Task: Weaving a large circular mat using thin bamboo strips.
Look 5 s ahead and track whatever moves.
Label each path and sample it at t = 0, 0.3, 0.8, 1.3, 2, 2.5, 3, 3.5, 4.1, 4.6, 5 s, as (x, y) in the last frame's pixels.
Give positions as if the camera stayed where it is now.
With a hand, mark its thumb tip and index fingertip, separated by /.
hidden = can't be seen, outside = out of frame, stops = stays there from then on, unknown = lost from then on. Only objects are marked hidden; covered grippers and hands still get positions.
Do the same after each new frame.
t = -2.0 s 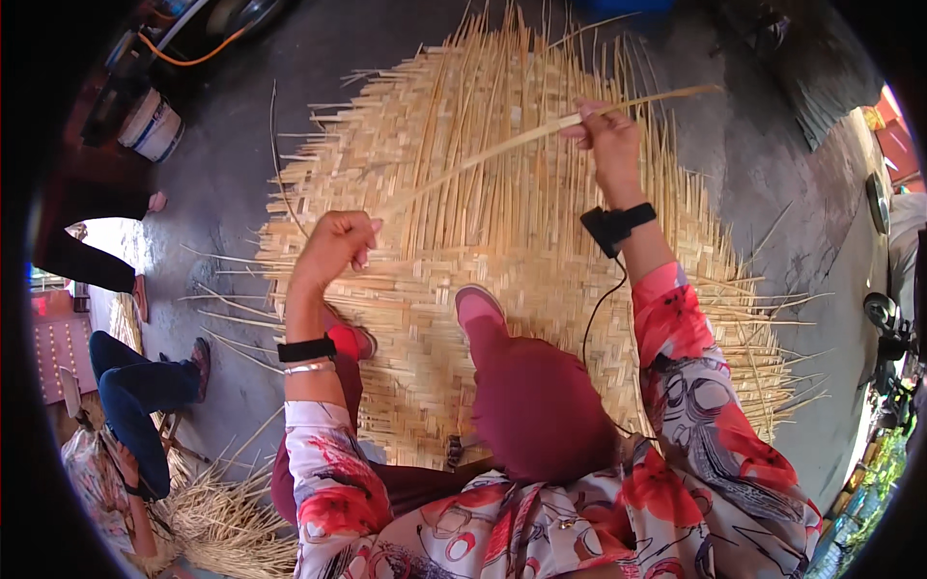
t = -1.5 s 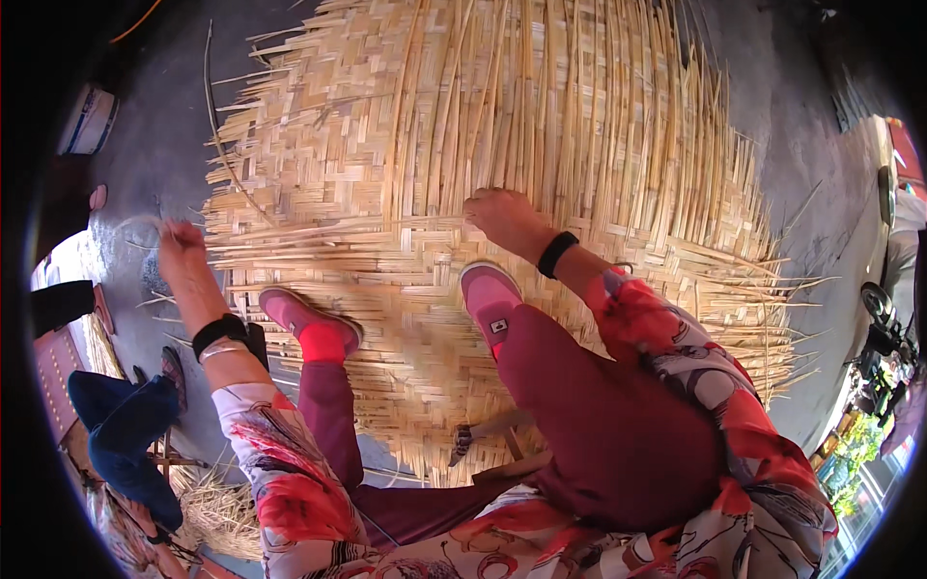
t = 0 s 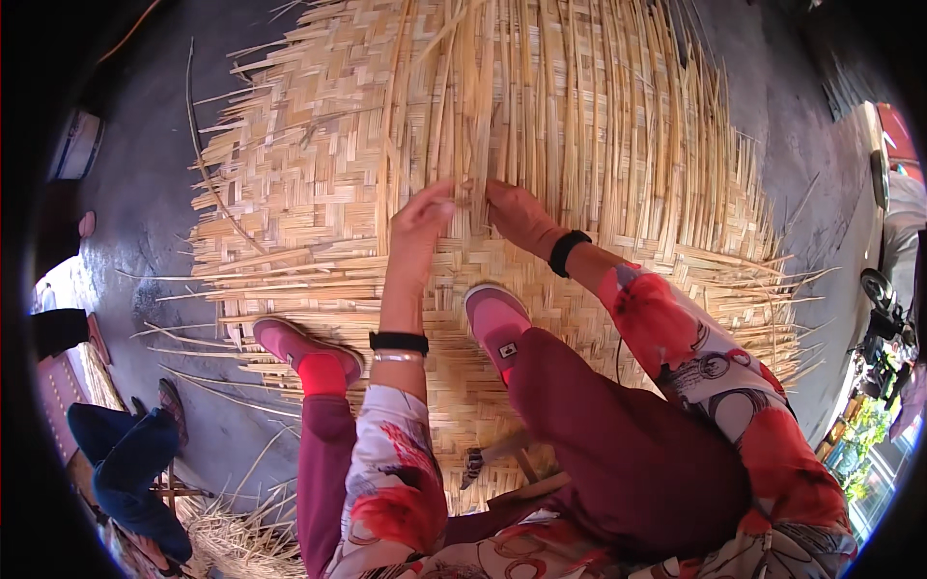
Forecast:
thin bamboo strip: (461, 234) (435, 240) (428, 240) (428, 240) (428, 240) (404, 224) (383, 242) (398, 247) (369, 239) (367, 249) (409, 245)
left hand: (454, 220)/(452, 200) (360, 248)/(355, 238) (423, 203)/(420, 194) (442, 181)/(427, 177) (442, 199)/(443, 182) (376, 222)/(372, 211) (313, 230)/(313, 219) (381, 202)/(375, 208) (310, 231)/(307, 221) (326, 256)/(321, 238) (361, 241)/(351, 241)
right hand: (486, 206)/(480, 189) (495, 204)/(499, 178) (451, 220)/(470, 218) (447, 225)/(463, 226) (469, 198)/(475, 211) (444, 216)/(443, 212) (408, 204)/(401, 185) (425, 199)/(425, 217) (404, 175)/(401, 174) (402, 205)/(414, 207) (478, 257)/(461, 244)

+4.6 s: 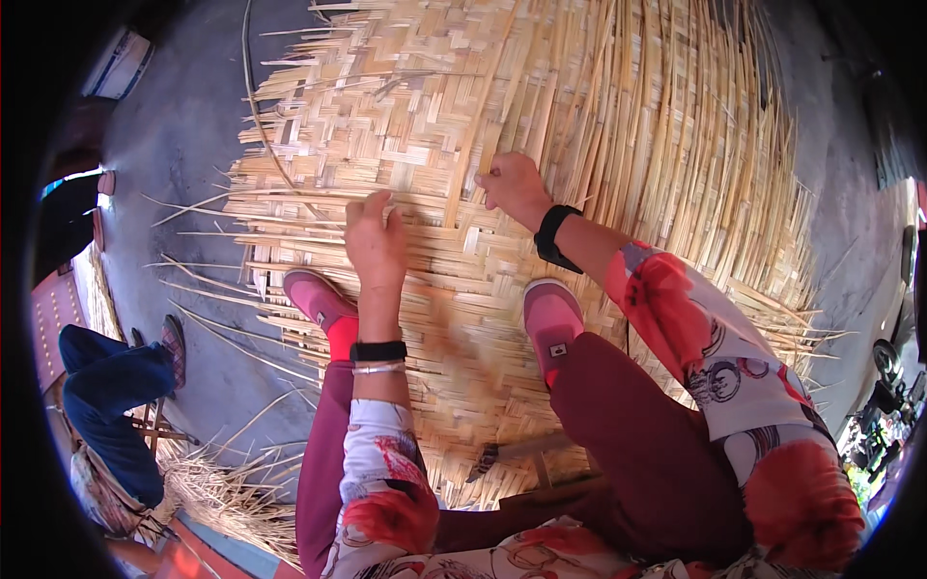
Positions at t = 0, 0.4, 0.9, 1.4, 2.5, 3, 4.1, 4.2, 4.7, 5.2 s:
thin bamboo strip: (432, 217) (476, 222) hidden hidden hidden hidden hidden hidden hidden hidden
thin bamboo strip: hidden hidden hidden hidden hidden hidden hidden (891, 255) (882, 395) (873, 482)
left hand: (386, 215)/(384, 195) (426, 208)/(414, 206) (424, 209)/(415, 174) unknown
right hand: (477, 180)/(490, 184) (547, 250)/(532, 232) (542, 251)/(530, 222) (756, 350)/(761, 341) (798, 350)/(800, 325) (806, 342)/(808, 318) (866, 308)/(870, 289) (855, 308)/(859, 294) (833, 443)/(832, 436) (827, 505)/(832, 501)

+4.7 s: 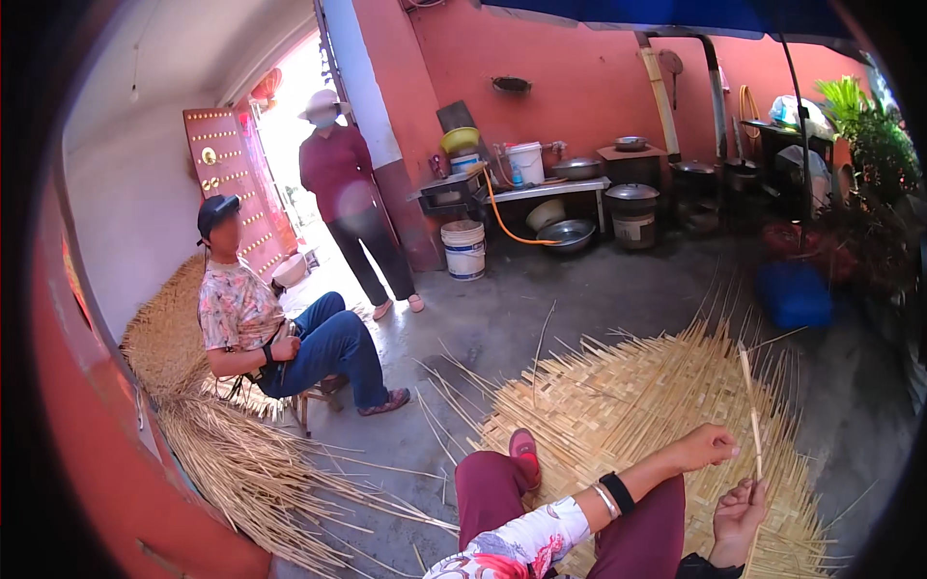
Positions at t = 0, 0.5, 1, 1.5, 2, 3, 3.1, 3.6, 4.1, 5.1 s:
thin bamboo strip: (755, 427) (770, 435) (701, 404) (724, 392) (746, 379) (663, 403) (658, 410) (681, 404) (704, 403) (682, 411)
left hand: (732, 449)/(726, 451) (767, 459)/(753, 471) (659, 321)/(659, 335) (553, 404)/(557, 412) (723, 394)/(719, 386) (628, 432)/(627, 430) (619, 432)/(618, 431) (619, 433)/(611, 431) (647, 433)/(643, 425) (654, 455)/(649, 452)
right hand: (760, 483)/(752, 475) (762, 491)/(757, 477) (705, 577)/(707, 575) (720, 497)/(722, 503) (759, 431)/(766, 431) (662, 447)/(666, 454) (661, 462)/(664, 464) (751, 433)/(753, 421) (706, 425)/(702, 427) (675, 448)/(671, 448)

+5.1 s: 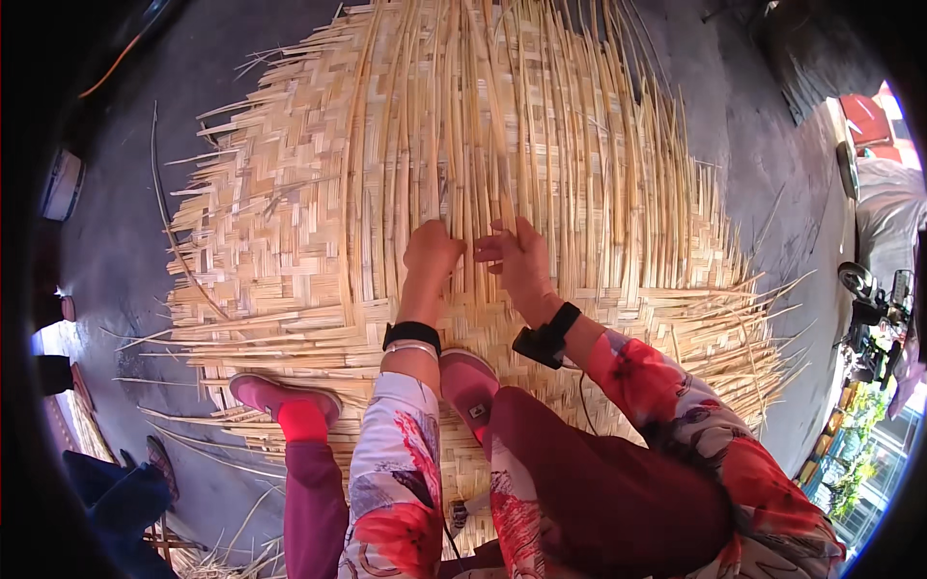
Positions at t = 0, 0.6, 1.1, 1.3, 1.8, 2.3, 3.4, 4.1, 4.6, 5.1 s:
thin bamboo strip: (501, 203) (491, 222) (415, 262) (413, 272) (439, 286) (463, 282) (463, 282) (463, 282) (455, 282) (452, 277)
left hand: (455, 243)/(438, 236) (462, 254)/(468, 239) (379, 245)/(379, 231) (345, 262)/(349, 254) (394, 249)/(375, 234) (456, 224)/(445, 222) (460, 217)/(442, 215) (469, 221)/(470, 216) (477, 216)/(473, 214) (445, 211)/(437, 210)
right hand: (496, 230)/(486, 228) (493, 227)/(486, 217) (475, 254)/(473, 254) (486, 249)/(497, 248) (465, 221)/(464, 226) (468, 184)/(470, 188) (459, 261)/(469, 268) (461, 270)/(471, 277) (483, 273)/(498, 277) (459, 274)/(474, 274)

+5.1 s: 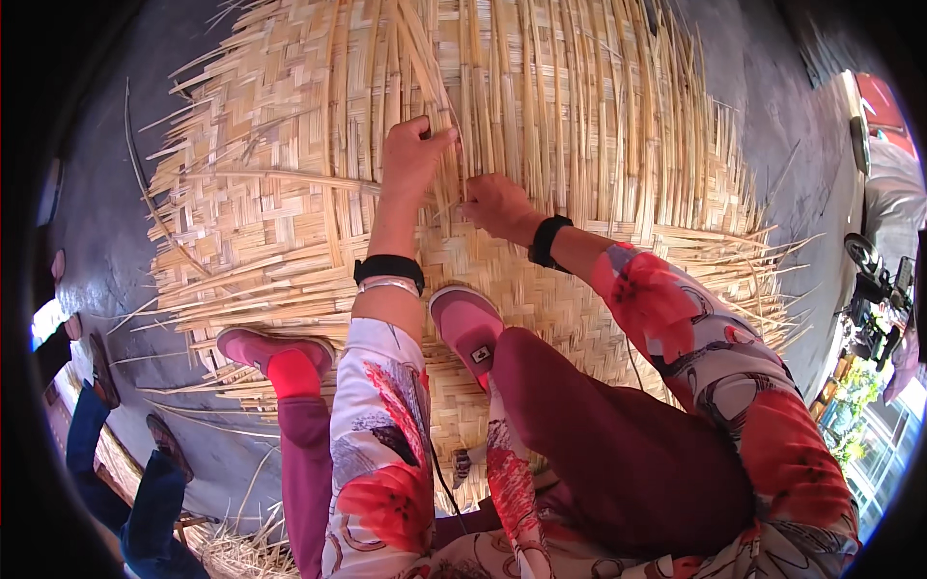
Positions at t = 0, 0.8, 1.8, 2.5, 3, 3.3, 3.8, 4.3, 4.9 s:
thin bamboo strip: (449, 201) (327, 235) (307, 268) (353, 245) (348, 155) (368, 137) (358, 178) (358, 218) (360, 254)
left hand: (441, 135)/(431, 134) (315, 204)/(305, 223) (284, 236)/(285, 253) (263, 245)/(267, 251) (336, 160)/(339, 157) (404, 167)/(388, 161) (406, 170)/(389, 169) (424, 195)/(422, 177) (311, 230)/(298, 212)
right hand: (458, 204)/(474, 204) (494, 198)/(502, 210) (493, 198)/(498, 199) (495, 204)/(503, 201) (417, 185)/(430, 187) (422, 190)/(435, 188) (411, 206)/(418, 197) (423, 171)/(421, 164) (417, 191)/(413, 187)

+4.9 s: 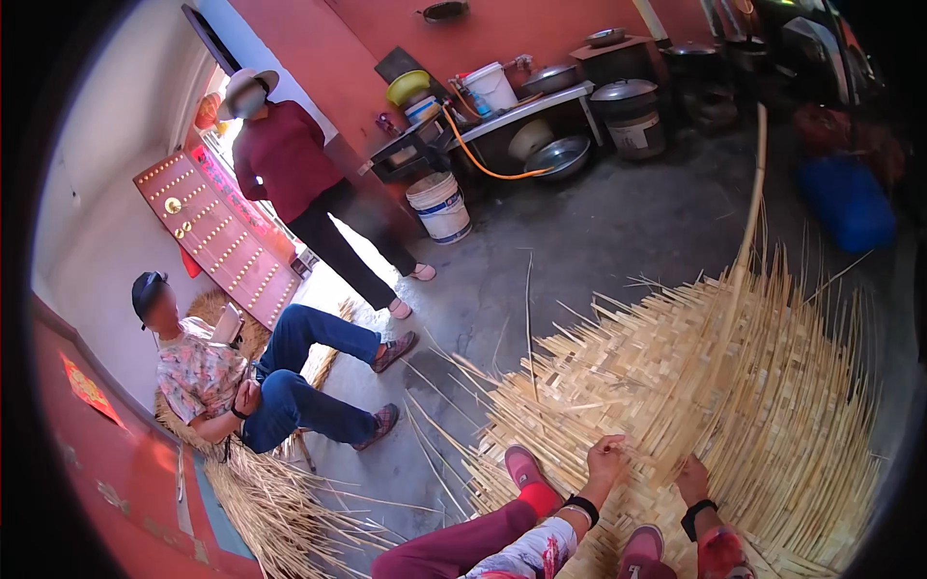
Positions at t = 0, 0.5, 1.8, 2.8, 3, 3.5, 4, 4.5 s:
thin bamboo strip: (652, 466) (646, 459) (642, 475) (620, 457) (637, 443) (666, 443) (670, 443) (629, 460)
left hand: (618, 449)/(622, 435) (618, 436)/(617, 439) (623, 460)/(623, 456) (606, 455)/(605, 449) (629, 432)/(633, 421) (650, 438)/(646, 433) (648, 450)/(643, 443) (606, 441)/(610, 437)
right hand: (674, 471)/(674, 467) (671, 508)/(676, 489) (710, 406)/(707, 407) (631, 462)/(635, 461) (637, 454)/(641, 457) (657, 453)/(663, 460) (660, 448)/(663, 453) (655, 472)/(652, 464)

